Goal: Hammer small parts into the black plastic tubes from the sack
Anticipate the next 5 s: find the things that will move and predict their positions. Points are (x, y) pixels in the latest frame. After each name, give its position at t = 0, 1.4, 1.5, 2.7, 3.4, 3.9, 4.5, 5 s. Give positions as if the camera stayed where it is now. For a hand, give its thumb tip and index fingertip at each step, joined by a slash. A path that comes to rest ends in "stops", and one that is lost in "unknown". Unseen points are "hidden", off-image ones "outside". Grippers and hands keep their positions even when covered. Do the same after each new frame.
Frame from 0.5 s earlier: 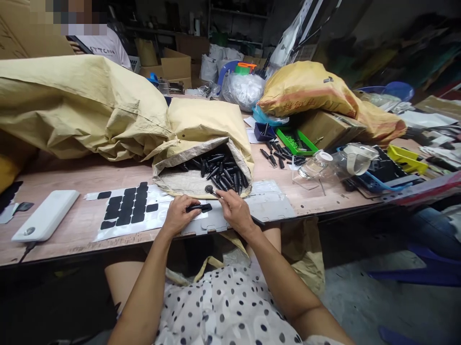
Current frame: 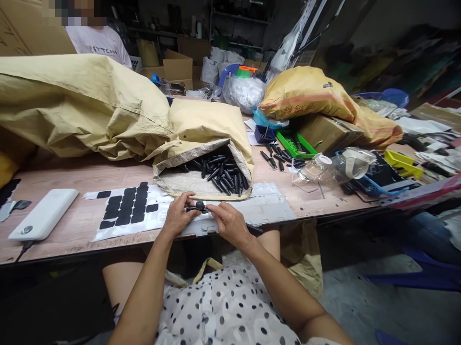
small hammer with black grip: (229, 219) (230, 205) (229, 204) (230, 204) (233, 205) (231, 207) (231, 205) (235, 221)
black plastic tube: (197, 208) (210, 253) (209, 255) hidden hidden hidden hidden hidden
black plastic tube: hidden hidden hidden hidden hidden (212, 180) (194, 211) (199, 211)
left hand: (197, 210)/(196, 195) (209, 251)/(211, 252) (208, 256)/(212, 257) (204, 198)/(199, 192) (201, 197)/(198, 193) (212, 186)/(218, 181) (194, 212)/(192, 208) (199, 212)/(200, 209)
right hand: (215, 212)/(204, 206) (216, 199)/(209, 195) (216, 199)/(209, 195) (215, 200)/(208, 195) (220, 198)/(213, 192) (215, 202)/(213, 201) (215, 199)/(210, 194) (220, 211)/(210, 200)

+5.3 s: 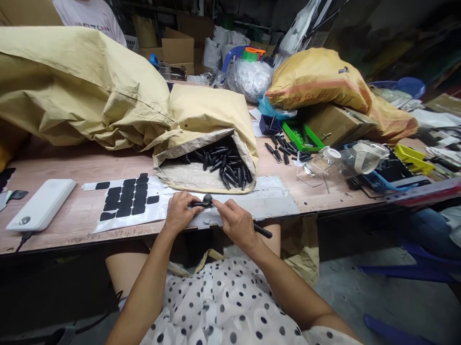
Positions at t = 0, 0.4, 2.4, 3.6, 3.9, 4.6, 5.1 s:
small hammer with black grip: (236, 216) (232, 213) (235, 200) (234, 199) (233, 207) (233, 212) (236, 200)
left hand: (200, 206)/(201, 203) (201, 206)/(199, 204) (199, 254)/(197, 260) (198, 206)/(196, 202) (198, 204)/(199, 200) (200, 205)/(200, 201) (193, 195)/(193, 205)
right hand: (223, 209)/(210, 199) (216, 208)/(204, 198) (219, 193)/(214, 189) (220, 193)/(212, 188) (220, 199)/(209, 191) (218, 205)/(206, 196) (223, 191)/(215, 186)

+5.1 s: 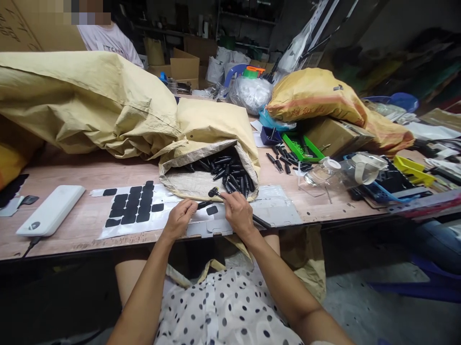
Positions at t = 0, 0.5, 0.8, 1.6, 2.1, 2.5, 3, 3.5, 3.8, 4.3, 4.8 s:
small hammer with black grip: (239, 208) (239, 209) (238, 209) (238, 210) (237, 210) (236, 210) (236, 209) (237, 207) (241, 213) (239, 224) (235, 218)
black plastic tube: (200, 206) (199, 204) (200, 206) (200, 259) hidden hidden hidden hidden hidden hidden hidden
black plastic tube: hidden hidden hidden hidden hidden hidden (226, 174) (206, 208) stops
left hand: (197, 202)/(197, 212) (192, 198)/(189, 216) (192, 200)/(189, 217) (208, 259)/(198, 267) unknown
right hand: (226, 199)/(218, 194) (224, 203)/(217, 198) (224, 203)/(217, 198) (223, 203)/(216, 198) (222, 203)/(216, 198) (222, 204)/(216, 199) (221, 204)/(215, 198) (223, 200)/(216, 194) (229, 204)/(220, 193) (226, 215)/(213, 204) (221, 211)/(209, 201)

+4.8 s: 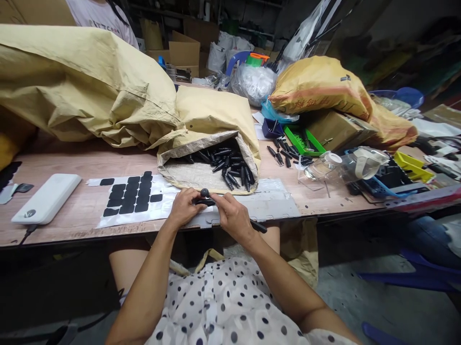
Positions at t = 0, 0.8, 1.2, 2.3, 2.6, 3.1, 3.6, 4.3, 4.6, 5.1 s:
small hammer with black grip: (233, 211) (236, 200) (236, 201) (234, 202) (234, 202) (235, 201) (237, 208) (232, 212) (231, 213) (236, 201)
black plastic tube: (204, 201) (205, 197) (204, 248) hidden hidden hidden hidden hidden hidden hidden
black plastic tube: hidden hidden hidden hidden (218, 178) (199, 202) (201, 202) (200, 201) stops
left hand: (204, 205)/(203, 203) (202, 198)/(203, 202) (204, 242)/(200, 255) (226, 170)/(218, 172) (217, 172)/(215, 172) (198, 203)/(197, 201) (198, 203)/(200, 200) (198, 203)/(201, 201) (198, 203)/(201, 201) (195, 198)/(194, 208)
right hand: (219, 204)/(207, 194) (222, 194)/(215, 188) (222, 194)/(215, 187) (219, 197)/(213, 191) (219, 196)/(212, 190) (221, 196)/(213, 189) (226, 198)/(215, 189) (219, 206)/(206, 197) (217, 205)/(204, 197) (223, 194)/(215, 189)

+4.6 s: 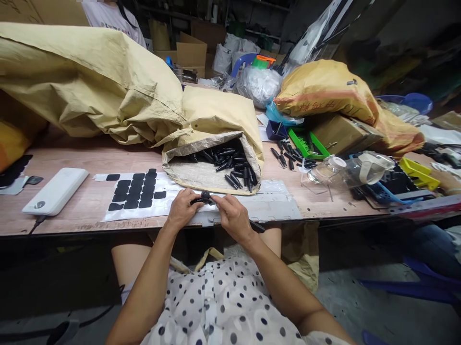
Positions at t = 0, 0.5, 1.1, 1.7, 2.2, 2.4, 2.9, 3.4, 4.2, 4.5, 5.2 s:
small hammer with black grip: (233, 213) (238, 201) (238, 201) (237, 200) (237, 202) (237, 202) (237, 200) (239, 210) (231, 213) (235, 205) (237, 198)
black plastic tube: (202, 200) (199, 201) (202, 210) hidden hidden hidden hidden hidden hidden hidden hidden
black plastic tube: hidden hidden hidden hidden hidden (225, 179) (201, 203) (204, 201) (202, 201) (205, 202) (201, 197)
left hand: (201, 201)/(203, 200) (197, 196)/(196, 207) (201, 209)/(202, 214) (199, 247)/(201, 249) (220, 181)/(228, 179) (222, 183)/(226, 181) (200, 204)/(200, 202) (200, 201)/(201, 199) (201, 201)/(200, 201) (201, 203)/(200, 201) (195, 194)/(194, 207)
right hand: (219, 204)/(207, 196) (225, 194)/(217, 188) (224, 194)/(217, 188) (223, 195)/(216, 189) (223, 196)/(217, 193) (223, 196)/(217, 194) (223, 193)/(216, 187) (227, 201)/(216, 191) (219, 206)/(205, 197) (222, 195)/(211, 187) (224, 191)/(217, 187)

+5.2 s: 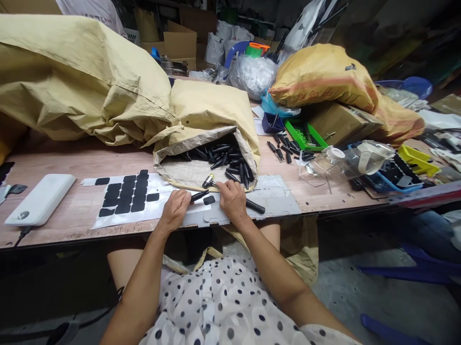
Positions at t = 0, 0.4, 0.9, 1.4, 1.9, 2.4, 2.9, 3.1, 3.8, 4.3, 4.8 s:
small hammer with black grip: (235, 196) (234, 196) (234, 195) (233, 196) (231, 197) (232, 196) (234, 202) (234, 213) (226, 215) (237, 195) (236, 195)
black plastic tube: (197, 196) (196, 197) (207, 248) hidden hidden hidden hidden hidden hidden hidden hidden
black plastic tube: hidden hidden hidden hidden (228, 175) (203, 193) (201, 200) stops
left hand: (190, 193)/(190, 206) (188, 192)/(188, 207) (201, 244)/(197, 250) (213, 226)/(211, 233) (221, 178)/(228, 177) (203, 194)/(201, 191) (198, 202)/(198, 199) (198, 202)/(199, 200) (198, 202)/(198, 203) (197, 201)/(198, 200) (195, 197)/(195, 204)
right hand: (221, 189)/(214, 184) (221, 190)/(213, 185) (220, 190)/(213, 184) (217, 191)/(212, 186) (218, 193)/(213, 187) (218, 190)/(212, 183) (222, 194)/(212, 185) (220, 205)/(206, 192) (214, 207)/(200, 199) (224, 186)/(216, 182) (222, 188)/(215, 183)

